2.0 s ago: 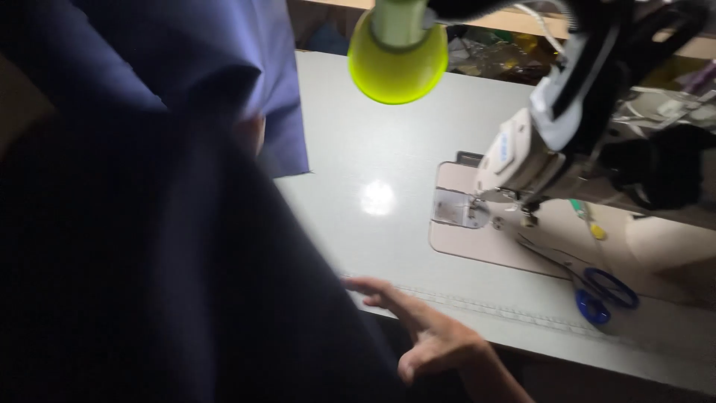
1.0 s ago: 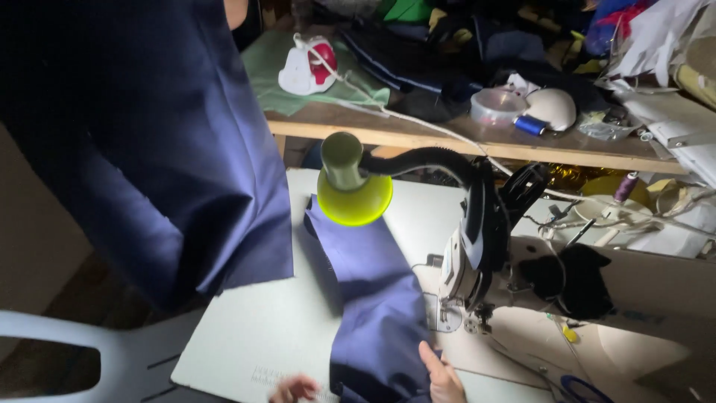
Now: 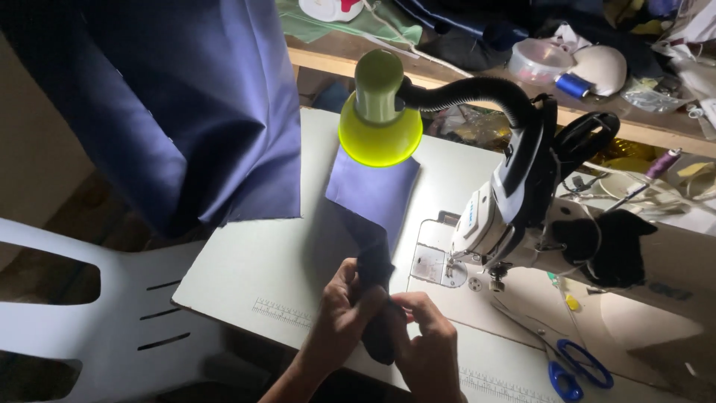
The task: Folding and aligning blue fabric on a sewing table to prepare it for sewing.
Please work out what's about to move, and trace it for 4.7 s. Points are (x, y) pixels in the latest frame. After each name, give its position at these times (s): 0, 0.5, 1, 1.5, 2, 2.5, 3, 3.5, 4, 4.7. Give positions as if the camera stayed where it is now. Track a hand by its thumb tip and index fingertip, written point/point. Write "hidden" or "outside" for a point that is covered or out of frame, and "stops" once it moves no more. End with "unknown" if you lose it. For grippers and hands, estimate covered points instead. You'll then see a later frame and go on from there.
narrow blue satin fabric piece: (371, 224) (375, 231) (382, 237) (383, 247) (398, 229) (391, 216) (393, 224) (378, 220) stops
left hand: (383, 293)/(382, 278) (370, 306)/(376, 300) (367, 298)/(373, 307) (351, 343)/(372, 310) (386, 331)/(363, 292) (381, 319)/(362, 289) (371, 309)/(354, 290) (348, 301)/(330, 282) (343, 338)/(310, 309) (352, 362)/(345, 329)
right hand: (384, 316)/(391, 297) (401, 311)/(414, 292) (407, 328)/(405, 327) (394, 349)/(391, 337) (403, 341)/(409, 352) (387, 319)/(379, 312) (385, 319)/(392, 328) (367, 304)/(371, 302) (349, 313)/(350, 306) (353, 308)/(351, 309)

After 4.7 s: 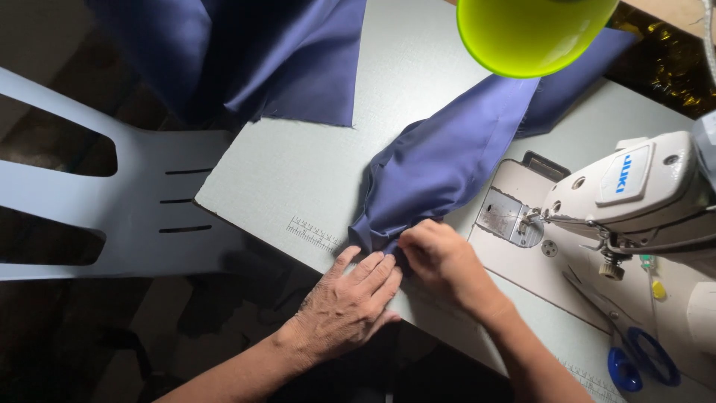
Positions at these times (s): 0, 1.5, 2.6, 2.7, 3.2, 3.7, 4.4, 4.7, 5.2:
narrow blue satin fabric piece: (464, 146) (468, 147) (469, 142) (468, 145) (471, 142) (470, 141) (468, 140) (474, 140) (472, 128)
left hand: (398, 309)/(396, 273) (403, 251)/(404, 242) (396, 262)/(405, 247) (395, 262)/(402, 247) (393, 265)/(402, 250) (384, 273)/(396, 258) (388, 269)/(389, 267) (411, 258)/(394, 256) (459, 236)/(451, 244)
right hand: (406, 249)/(403, 250) (452, 222)/(454, 230) (416, 246)/(418, 235) (413, 248)/(416, 234) (423, 238)/(419, 227) (407, 252)/(416, 227) (414, 246)/(420, 233) (408, 276)/(416, 242) (442, 264)/(468, 259)

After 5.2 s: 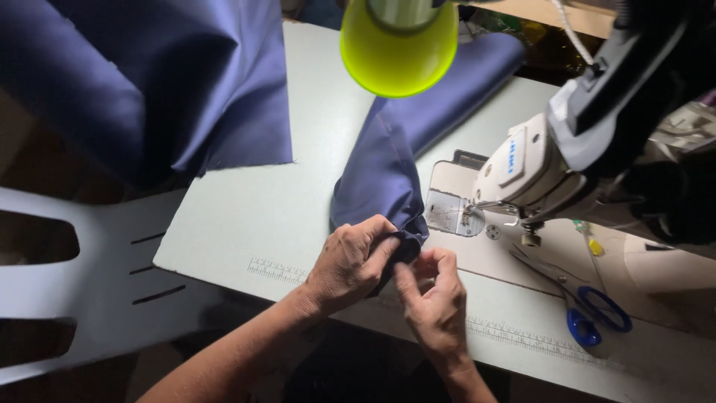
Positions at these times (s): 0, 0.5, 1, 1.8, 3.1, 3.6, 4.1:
narrow blue satin fabric piece: (389, 143) (385, 150) (386, 156) (374, 195) (382, 165) (390, 174) (405, 169)
left hand: (399, 241)/(395, 250) (404, 242)/(404, 252) (409, 250)/(406, 253) (348, 330)/(353, 344) (345, 305)/(338, 296) (341, 295)/(347, 317) (375, 284)/(376, 300)
right hand: (395, 269)/(419, 259) (431, 278)/(424, 273) (413, 281)/(416, 272) (364, 354)/(360, 336) (361, 299)/(367, 295) (389, 316)/(381, 333) (415, 299)/(399, 281)

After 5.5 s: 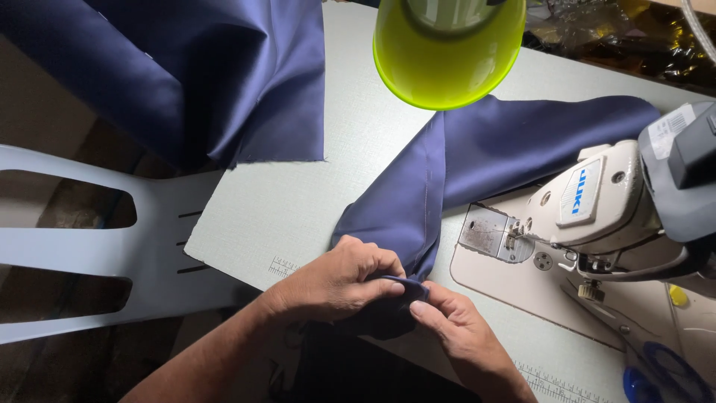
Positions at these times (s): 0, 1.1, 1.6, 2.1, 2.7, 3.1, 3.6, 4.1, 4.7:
narrow blue satin fabric piece: (436, 174) (407, 190) (416, 175) (428, 201) (427, 200) (427, 201) (427, 200) (424, 199) (426, 209)
left hand: (403, 287)/(397, 289) (368, 306)/(384, 304) (356, 300)/(328, 337) (368, 305)/(351, 340) (355, 309)/(358, 326) (333, 291)/(327, 321) (336, 284)/(336, 302) (335, 282)/(346, 291) (311, 274)/(321, 295)
right hand: (415, 304)/(406, 308) (376, 311)/(375, 301) (399, 263)/(381, 253) (374, 310)/(369, 273) (348, 261)/(361, 259) (380, 272)/(368, 277) (397, 284)/(399, 272) (376, 286)/(375, 290) (373, 293)/(366, 296)

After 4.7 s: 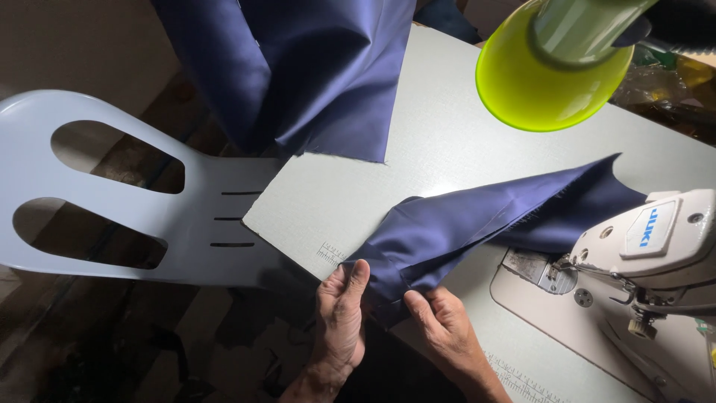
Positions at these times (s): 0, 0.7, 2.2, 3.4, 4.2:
narrow blue satin fabric piece: (481, 222) (480, 216) (482, 210) (501, 213) (470, 218)
left hand: (366, 259)/(370, 281) (387, 281)/(394, 275) (417, 267)/(401, 294) (444, 273)/(435, 277) (408, 318)/(394, 328)
right hand: (412, 293)/(402, 295) (414, 298)/(417, 310) (421, 299)/(440, 282) (454, 288)/(451, 279) (412, 311)/(407, 306)

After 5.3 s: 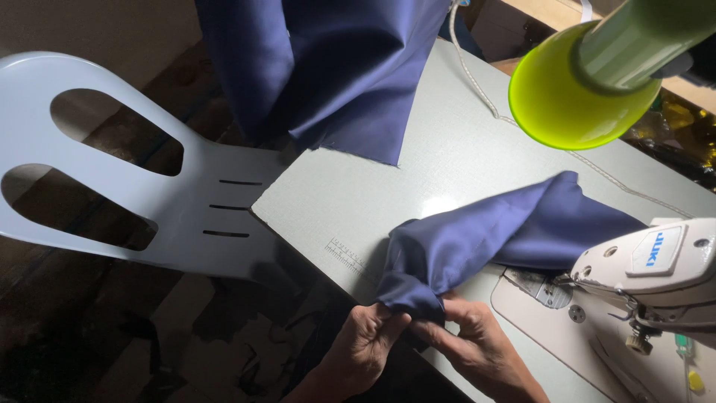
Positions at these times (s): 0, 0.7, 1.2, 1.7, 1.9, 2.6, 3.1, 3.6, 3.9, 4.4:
narrow blue satin fabric piece: (492, 229) (492, 233) (493, 225) (494, 225) (497, 224) (491, 228) (512, 223) (489, 224) (489, 221) (491, 211)
left hand: (411, 314)/(433, 309) (399, 308)/(411, 300) (402, 306)/(418, 297) (401, 300)/(420, 298) (412, 298)/(422, 288) (394, 274)/(368, 309) (408, 291)/(410, 292) (400, 275)/(407, 269) (419, 274)/(424, 262) (408, 243)/(415, 244)
right hand: (414, 325)/(412, 337) (407, 315)/(383, 301) (408, 310)/(408, 323) (416, 301)/(428, 290) (417, 295)/(429, 295) (438, 277)/(443, 296) (428, 253)/(432, 258) (435, 276)/(425, 287) (430, 285)/(419, 281) (433, 295)/(477, 269)

